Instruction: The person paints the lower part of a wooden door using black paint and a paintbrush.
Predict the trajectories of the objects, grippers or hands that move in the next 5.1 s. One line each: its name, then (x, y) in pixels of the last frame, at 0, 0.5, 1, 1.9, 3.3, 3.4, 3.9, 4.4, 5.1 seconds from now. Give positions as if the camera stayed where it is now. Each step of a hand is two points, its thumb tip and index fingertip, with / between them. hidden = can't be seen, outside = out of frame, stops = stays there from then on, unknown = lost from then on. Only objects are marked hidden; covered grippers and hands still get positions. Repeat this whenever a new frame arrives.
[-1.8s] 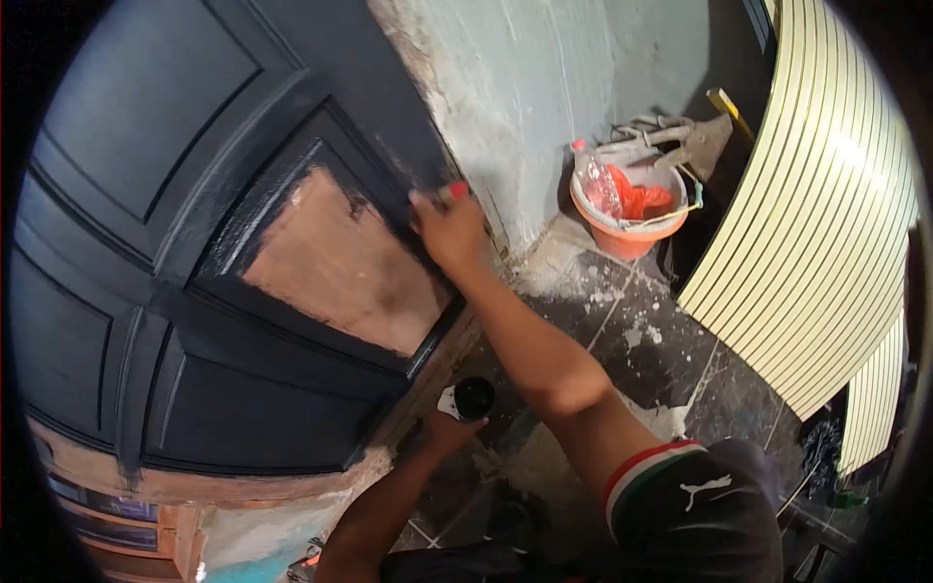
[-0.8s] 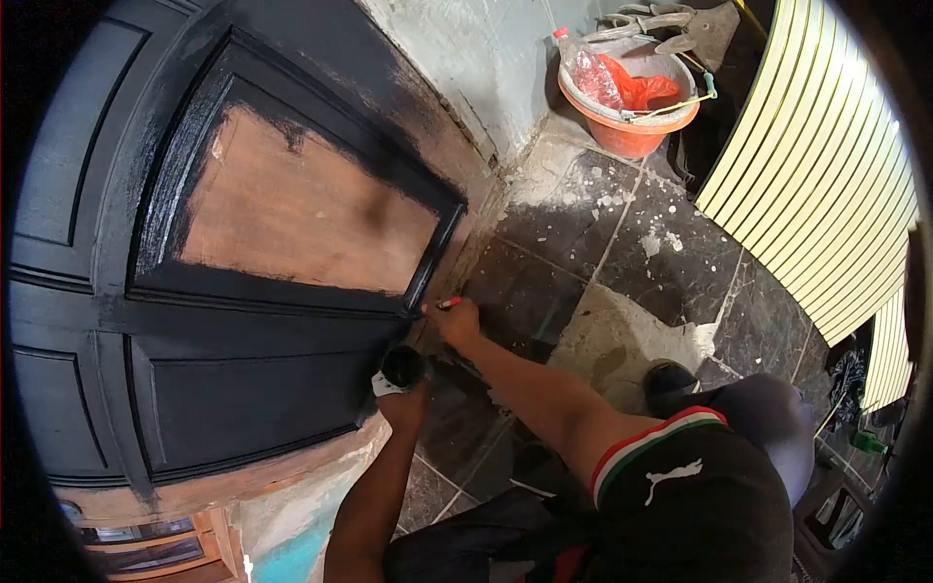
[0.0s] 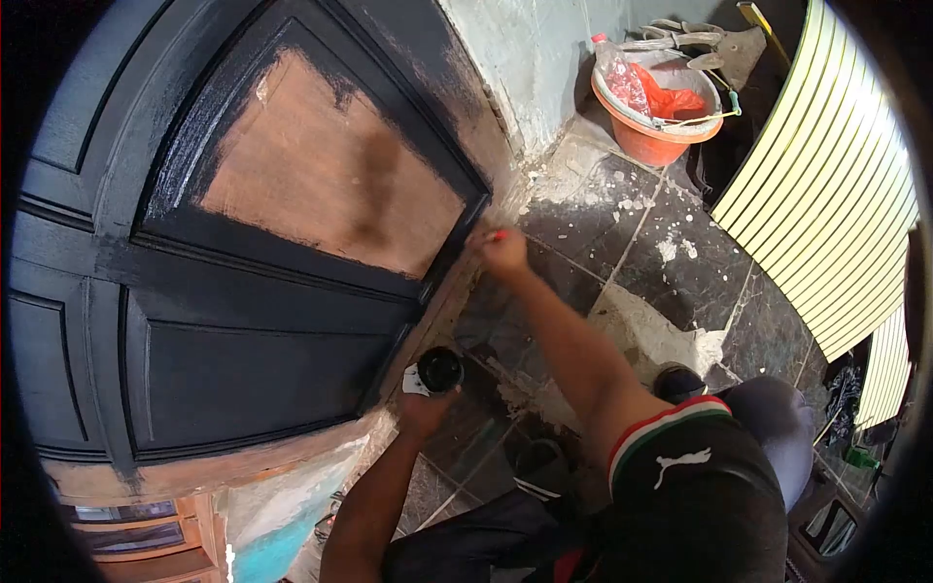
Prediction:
paintbrush with red-tipped handle: (483, 238) (449, 291) (464, 273) (308, 293) (159, 236) (241, 95) (438, 146) (449, 295) (446, 304)
small cup of black paint: (436, 372) (448, 366) (469, 383) (494, 369) (507, 362) (509, 361) (500, 353) (491, 373) (494, 379)
left hand: (460, 389)/(434, 363) (472, 383)/(448, 357) (480, 406)/(458, 370) (505, 399)/(482, 348) (513, 391)/(498, 340) (515, 391)/(503, 340) (511, 380)/(493, 330) (499, 402)/(484, 359) (498, 406)/(489, 362)
right hand: (472, 236)/(477, 244) (451, 284)/(450, 288) (459, 268)/(463, 262) (306, 294)/(294, 288) (134, 249)/(150, 243) (195, 120)/(210, 129) (438, 158)/(426, 143) (442, 300)/(445, 290) (443, 303)/(448, 300)

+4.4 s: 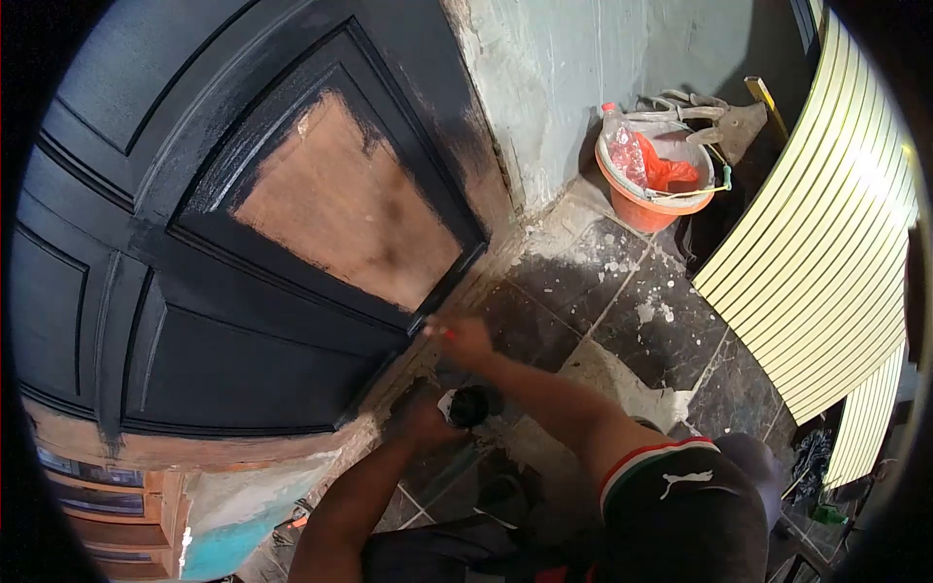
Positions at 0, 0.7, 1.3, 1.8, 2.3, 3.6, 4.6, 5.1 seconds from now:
paintbrush with red-tipped handle: (436, 331) (433, 339) (462, 289) (463, 348) (462, 335) (437, 199) (314, 115) (367, 131)
small cup of black paint: (465, 407) (467, 412) (455, 344) (456, 348) (443, 335) (484, 353) (489, 359) (480, 363)
left hand: (469, 434)/(460, 393) (468, 437)/(464, 397) (468, 366)/(439, 333) (473, 367)/(439, 327) (465, 353)/(433, 324) (493, 380)/(469, 333) (494, 388)/(473, 341) (489, 392)/(467, 342)
right hand: (430, 335)/(434, 326) (430, 338)/(434, 335) (456, 299)/(461, 291) (462, 352)/(461, 346) (460, 344)/(452, 333) (445, 212)/(434, 198) (323, 129)/(312, 112) (359, 137)/(351, 124)

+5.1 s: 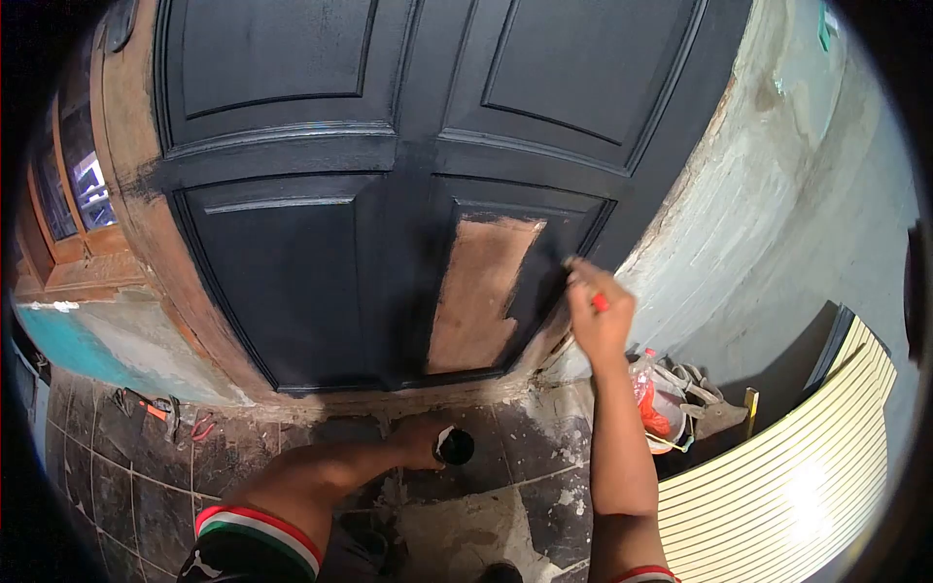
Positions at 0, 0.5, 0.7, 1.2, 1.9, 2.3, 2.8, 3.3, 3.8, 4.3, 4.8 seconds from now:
paintbrush with red-tipped handle: (582, 280) (586, 272) (574, 279) (532, 310) (515, 333) (571, 262) (513, 334) (495, 354) (553, 252) (497, 328) (480, 354)
right hand: (577, 278)/(577, 266) (583, 283)/(585, 266) (572, 288)/(575, 275) (529, 325)/(533, 313) (514, 345)/(514, 330) (571, 263)/(568, 253) (513, 336)/(509, 328) (492, 366)/(492, 353) (551, 264)/(555, 250) (498, 328)/(493, 322) (477, 366)/(477, 350)

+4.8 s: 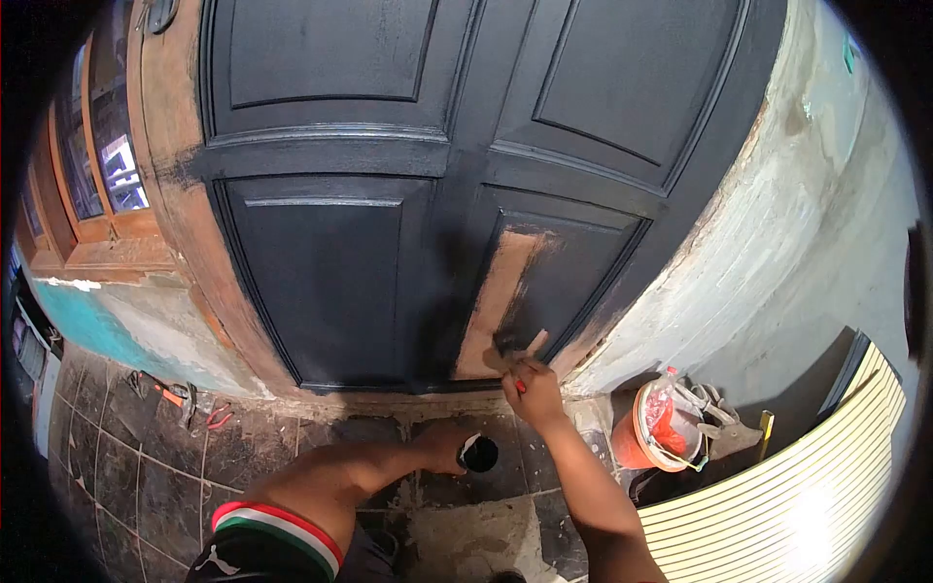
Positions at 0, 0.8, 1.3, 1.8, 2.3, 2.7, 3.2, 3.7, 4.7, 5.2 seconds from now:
paintbrush with red-tipped handle: (510, 363) (503, 364) (529, 308) (546, 291) (490, 374) (540, 278) (500, 331) (496, 365) (566, 271) (618, 268)
right hand: (507, 374)/(508, 359) (502, 373)/(501, 365) (523, 330)/(524, 314) (543, 290)/(539, 280) (488, 380)/(487, 371) (527, 295)/(530, 277) (494, 331)/(500, 329) (493, 375)/(490, 365) (561, 274)/(570, 260) (615, 268)/(619, 261)

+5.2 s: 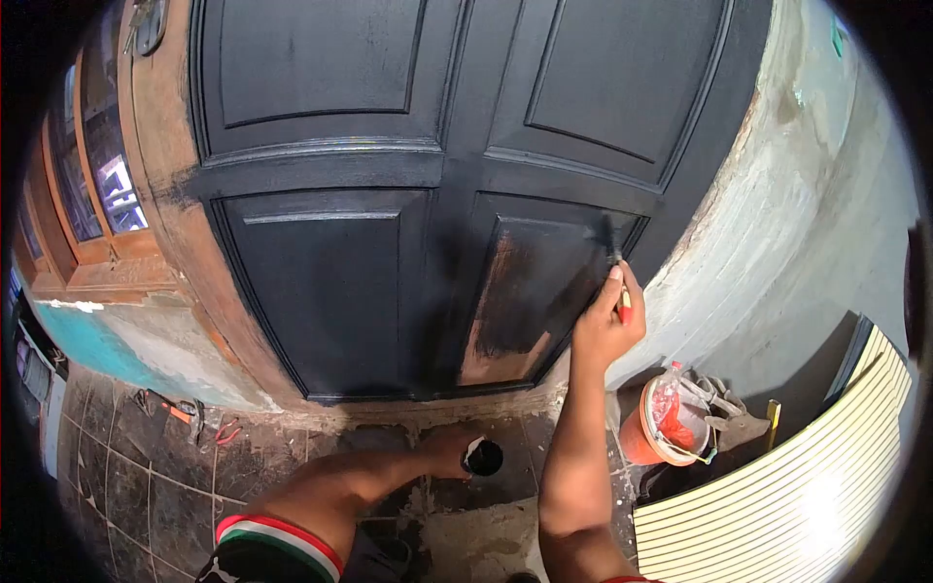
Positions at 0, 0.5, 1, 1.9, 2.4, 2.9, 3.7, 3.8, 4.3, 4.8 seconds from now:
paintbrush with red-tipped handle: (617, 268) (606, 275) (558, 267) (557, 298) (560, 262) (503, 317) (471, 299) (476, 283) (469, 335) (518, 290)
small cup of black paint: (483, 458) (482, 460) (487, 464) (481, 460) (493, 457) (494, 457) (492, 457) (491, 457) (489, 462) (487, 477)
left hand: (470, 478)/(485, 436) (469, 481)/(484, 439) (474, 485)/(488, 445) (470, 481)/(485, 442) (480, 476)/(495, 439) (479, 477)/(497, 436) (478, 475)/(496, 436) (475, 478)/(493, 437) (473, 482)/(497, 442) (465, 492)/(491, 459)
right hand: (614, 268)/(618, 260) (608, 269)/(603, 262) (557, 267)/(555, 258) (545, 309)/(552, 292) (557, 277)/(552, 255) (499, 322)/(503, 310) (454, 302)/(466, 306) (455, 287)/(468, 294) (456, 340)/(463, 341) (505, 285)/(512, 303)

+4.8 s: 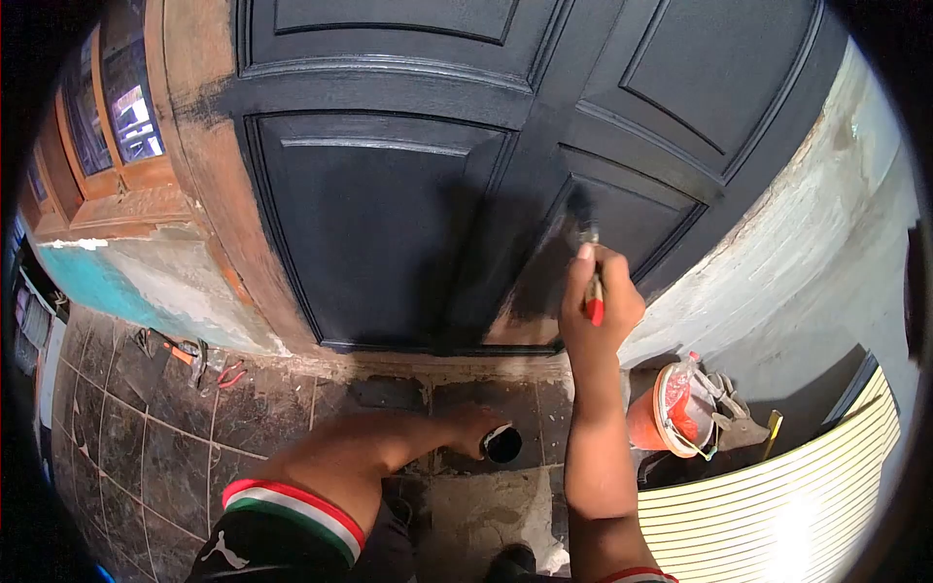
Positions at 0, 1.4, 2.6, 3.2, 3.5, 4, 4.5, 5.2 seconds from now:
paintbrush with red-tipped handle: (590, 255) (484, 335) (476, 341) (518, 269) (496, 307) (476, 355) (505, 375) (576, 306)
small cup of black paint: (501, 443) (453, 410) (446, 432) (455, 434) (455, 425) (423, 418) (434, 424) (486, 425)
left hand: (477, 457)/(507, 425) (445, 429)/(461, 390) (443, 439)/(469, 414) (446, 441)/(476, 415) (439, 443)/(467, 412) (401, 431)/(423, 400) (414, 436)/(432, 411) (470, 444)/(487, 414)
right hand: (577, 248)/(582, 268) (478, 320)/(481, 332) (473, 332)/(476, 343) (507, 255)/(509, 269) (482, 301)/(487, 309) (465, 355)/(469, 358) (498, 374)/(498, 375) (562, 320)/(568, 313)

